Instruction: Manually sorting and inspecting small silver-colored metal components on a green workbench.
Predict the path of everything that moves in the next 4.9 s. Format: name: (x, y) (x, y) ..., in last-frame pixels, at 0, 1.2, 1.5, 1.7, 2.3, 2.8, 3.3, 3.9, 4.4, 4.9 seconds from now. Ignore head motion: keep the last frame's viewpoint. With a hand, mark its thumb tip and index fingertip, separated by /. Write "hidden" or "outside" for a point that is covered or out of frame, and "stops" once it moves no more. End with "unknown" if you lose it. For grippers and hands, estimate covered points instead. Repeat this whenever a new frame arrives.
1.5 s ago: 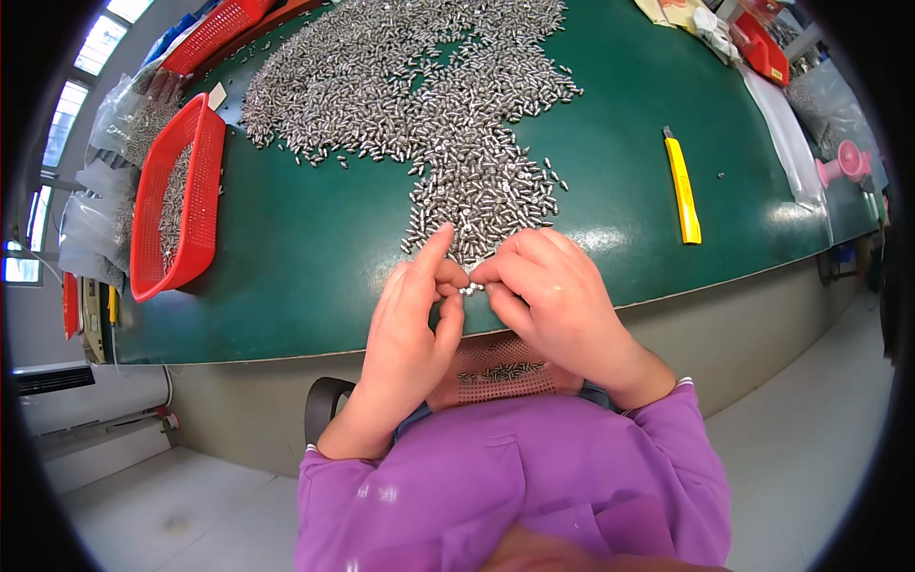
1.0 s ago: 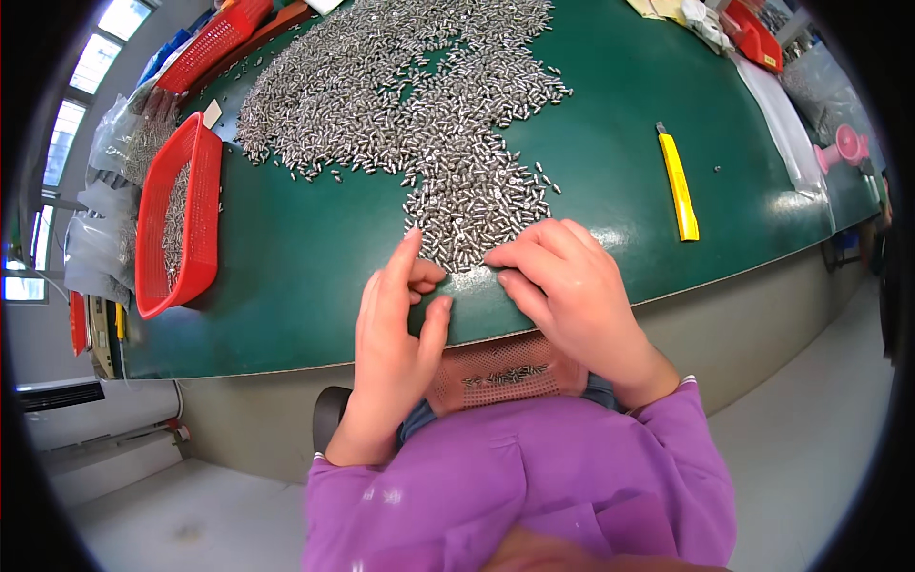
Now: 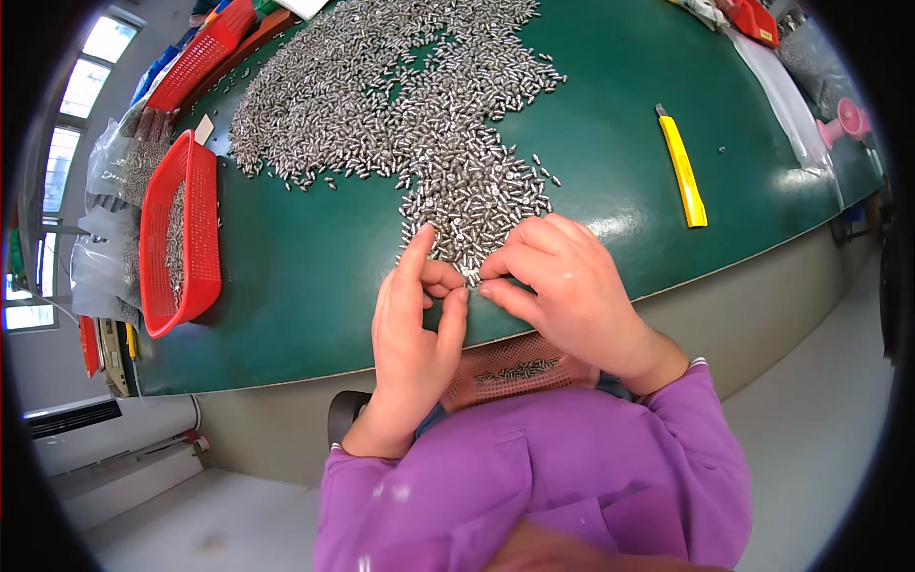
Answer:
small bunch of silver metal pins: (472, 280) (470, 289) (470, 290) (470, 288) (478, 297) (475, 298) (477, 297) (482, 308) hidden hidden
small bunch of silver metal pins: hidden hidden hidden hidden hidden hidden hidden hidden (472, 262) (478, 282)
left hand: (457, 293)/(428, 225) (452, 293)/(411, 223) (456, 295)/(419, 225) (464, 298)/(434, 225) (470, 308)/(451, 231) (457, 311)/(444, 233) (457, 308)/(441, 232) (462, 316)/(454, 238) (460, 294)/(444, 221) (468, 294)/(456, 224)
right hand: (493, 290)/(501, 276) (494, 292)/(500, 285) (492, 291)/(499, 284) (489, 290)/(500, 284) (498, 298)/(507, 290) (502, 298)/(501, 284) (500, 297)/(500, 287) (503, 303)/(500, 295) (513, 275)/(503, 253) (502, 284)/(499, 270)

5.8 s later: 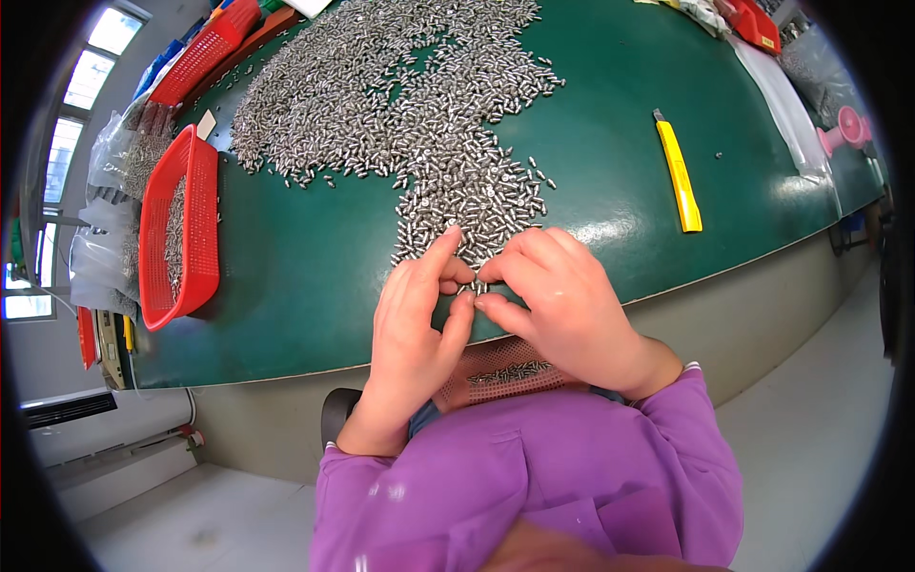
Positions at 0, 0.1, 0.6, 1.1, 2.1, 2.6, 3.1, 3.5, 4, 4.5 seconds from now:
left hand: (462, 296)/(455, 225) (463, 294)/(455, 226) (457, 305)/(451, 230) (454, 304)/(444, 231) (445, 298)/(432, 224) (457, 300)/(445, 219) (459, 302)/(447, 218) (462, 299)/(445, 221) (459, 306)/(450, 236) (455, 309)/(456, 249)

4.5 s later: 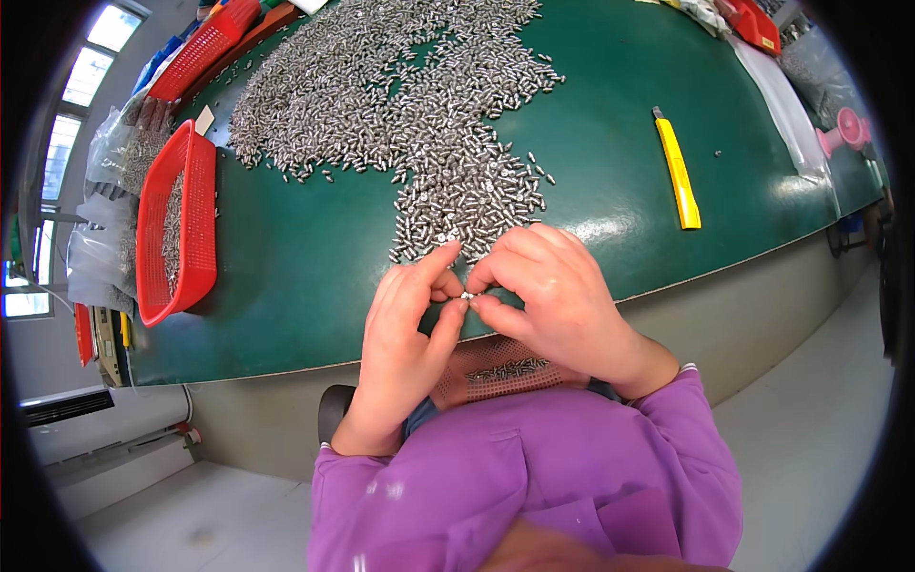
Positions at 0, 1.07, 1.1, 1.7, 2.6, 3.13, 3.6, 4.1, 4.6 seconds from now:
left hand: (453, 304)/(455, 244) (450, 306)/(443, 237) (451, 307)/(443, 236) (452, 307)/(433, 226) (470, 355)/(475, 274) (460, 287)/(447, 217) (462, 280)/(451, 214) (452, 282)/(442, 207) (445, 286)/(438, 208)
right hand: (486, 299)/(490, 287) (490, 306)/(489, 285) (490, 307)/(489, 285) (492, 304)/(488, 282) (506, 347)/(507, 316) (489, 280)/(487, 264) (492, 277)/(499, 265) (489, 284)/(496, 272) (485, 296)/(494, 274)

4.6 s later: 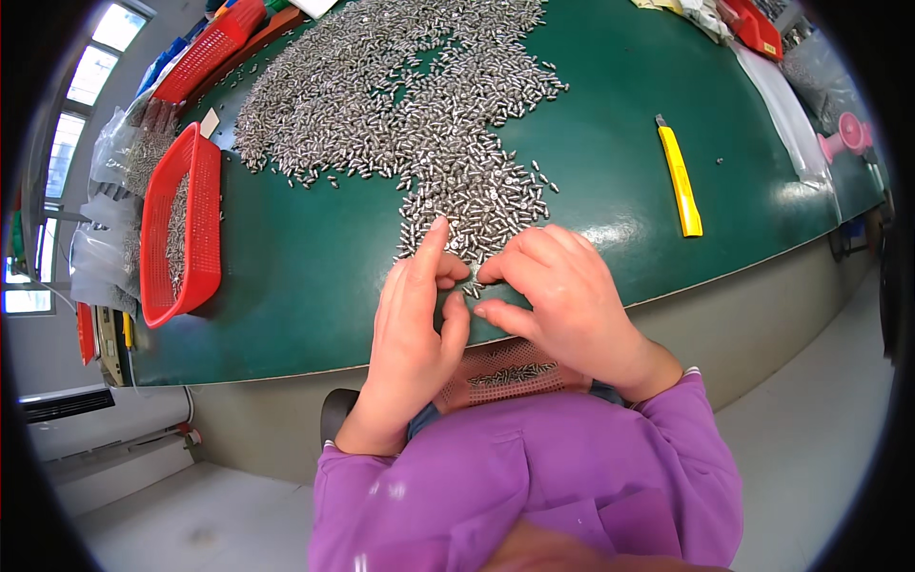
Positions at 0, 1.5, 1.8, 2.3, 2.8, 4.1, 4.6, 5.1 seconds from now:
left hand: (449, 292)/(443, 216) (462, 308)/(446, 230) (462, 311)/(443, 230) (455, 307)/(435, 227) unknown
right hand: (488, 302)/(497, 281) (494, 300)/(503, 292) (498, 302)/(502, 292) (505, 295)/(499, 284) (504, 293)/(498, 286) (499, 279)/(497, 264) (513, 279)/(508, 266) (507, 291)/(506, 277)

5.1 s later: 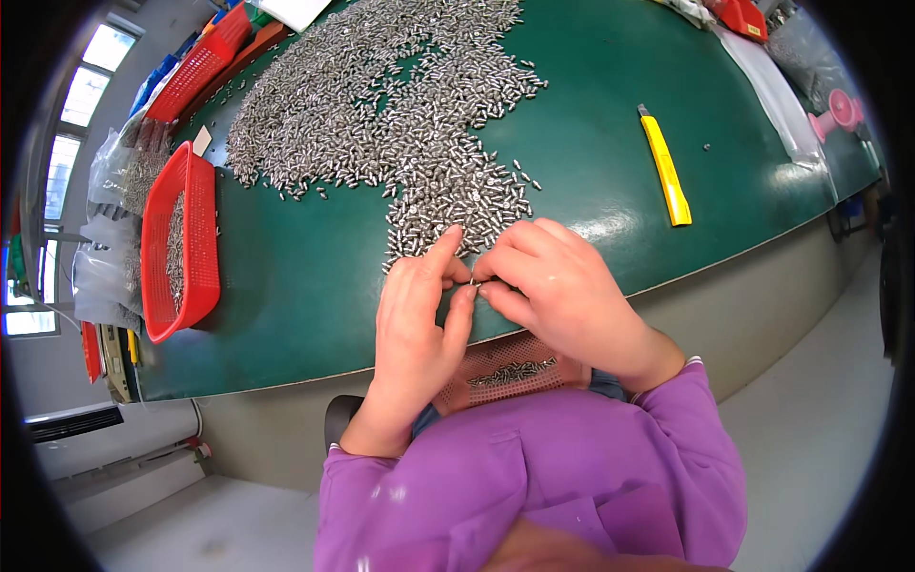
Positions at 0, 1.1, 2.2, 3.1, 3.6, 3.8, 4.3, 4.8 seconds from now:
left hand: (466, 289)/(460, 226) (458, 292)/(450, 224) (461, 305)/(447, 236) (429, 304)/(399, 240) (430, 296)/(400, 232) (432, 294)/(403, 229) (451, 285)/(421, 219) (452, 284)/(425, 221)
right hand: (496, 290)/(493, 277) (503, 288)/(494, 270) (497, 300)/(500, 286) (522, 283)/(500, 268) (619, 192)/(621, 180) (583, 216)/(588, 196) (486, 270)/(483, 256) (488, 278)/(482, 268)

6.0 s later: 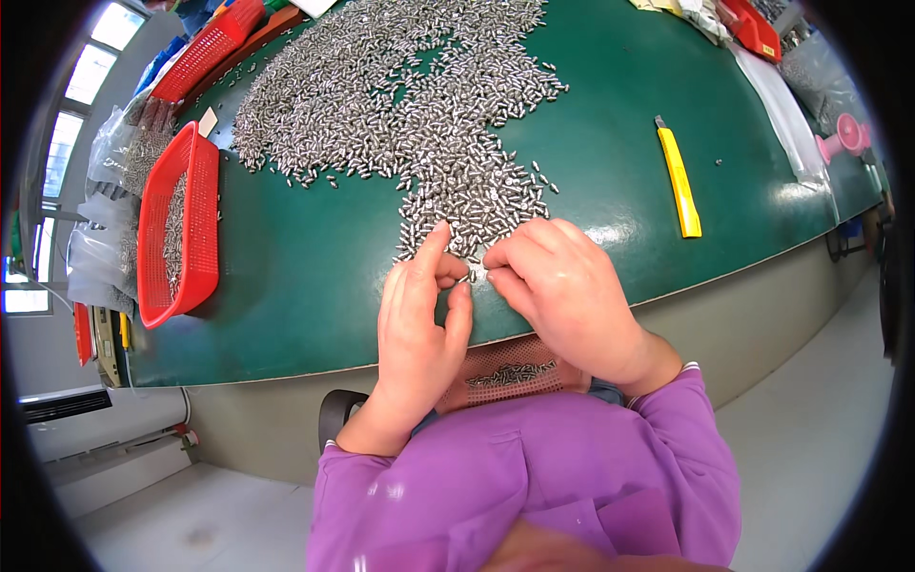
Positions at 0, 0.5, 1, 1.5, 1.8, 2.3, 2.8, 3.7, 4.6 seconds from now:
right hand: (500, 277)/(502, 266) (503, 275)/(494, 264) (501, 278)/(489, 265) (491, 293)/(495, 278) (492, 297)/(504, 281) (496, 295)/(512, 285) (498, 291)/(499, 271) (495, 294)/(500, 281) (489, 287)/(499, 278)

